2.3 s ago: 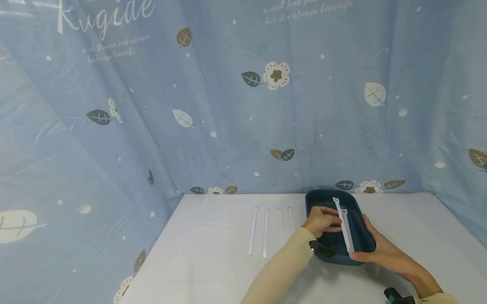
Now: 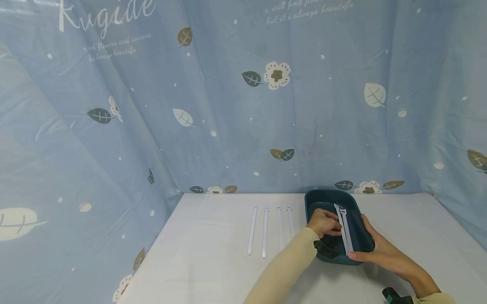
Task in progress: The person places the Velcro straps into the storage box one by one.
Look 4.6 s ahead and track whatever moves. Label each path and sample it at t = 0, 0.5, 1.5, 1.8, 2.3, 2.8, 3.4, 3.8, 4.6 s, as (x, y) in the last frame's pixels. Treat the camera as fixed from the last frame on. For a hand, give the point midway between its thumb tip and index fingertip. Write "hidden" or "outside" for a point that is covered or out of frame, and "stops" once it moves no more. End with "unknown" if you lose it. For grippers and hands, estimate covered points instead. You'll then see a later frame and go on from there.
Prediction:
left hand: (341, 226) (341, 226) (335, 213) (324, 208) (297, 202) (272, 198) (248, 197) (244, 201) (244, 211)

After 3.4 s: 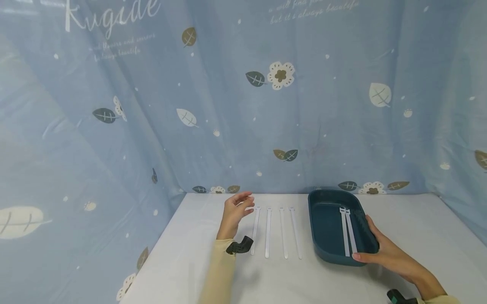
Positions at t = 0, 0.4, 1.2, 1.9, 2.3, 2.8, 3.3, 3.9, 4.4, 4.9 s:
left hand: (251, 197) (247, 201) (247, 211) (250, 216) (251, 218) (253, 220) stops

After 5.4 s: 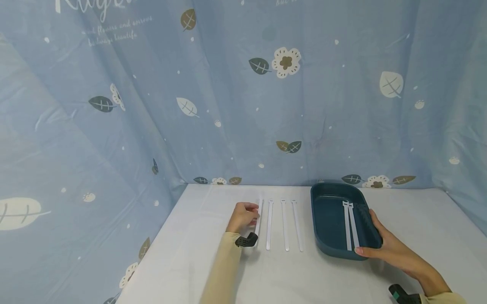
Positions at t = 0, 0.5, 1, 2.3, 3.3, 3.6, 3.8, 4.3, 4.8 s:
white Velcro strap: (259, 220) (259, 217) (261, 213) (275, 205) (296, 203) (302, 203) (307, 203) (314, 203) (322, 203)
left hand: (257, 214) (258, 210) (260, 206) (274, 198) (295, 194) (302, 194) (306, 193) (313, 193) (321, 194)

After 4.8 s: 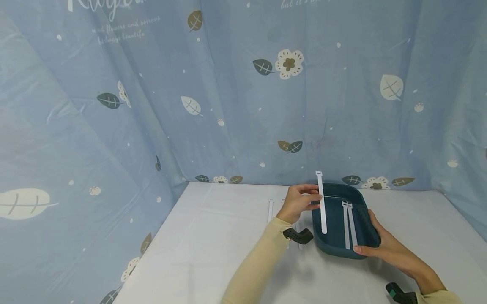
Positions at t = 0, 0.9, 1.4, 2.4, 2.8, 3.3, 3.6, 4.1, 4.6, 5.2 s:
white Velcro strap: (322, 202) (330, 204) (335, 208) (341, 213) (342, 215) (343, 216) (343, 218) stops
left hand: (321, 193) (330, 196) (335, 200) (340, 207) (341, 208) (341, 211) (341, 211) (341, 214) stops

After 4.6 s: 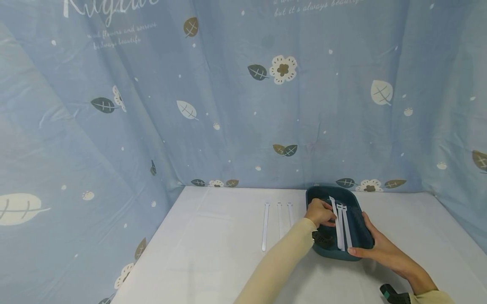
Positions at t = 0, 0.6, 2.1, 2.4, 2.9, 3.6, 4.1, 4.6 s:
left hand: (336, 217) (336, 218) (333, 209) (328, 203) (307, 192) (277, 191) (265, 194) (261, 198)

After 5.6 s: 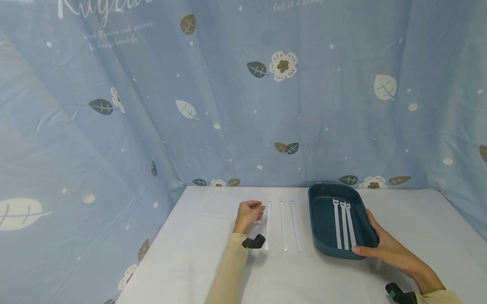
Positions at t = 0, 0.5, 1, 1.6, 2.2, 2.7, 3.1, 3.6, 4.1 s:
left hand: (262, 207) (263, 210) (264, 212) (265, 215) (267, 219) (267, 220) (267, 220) (268, 218) (268, 215)

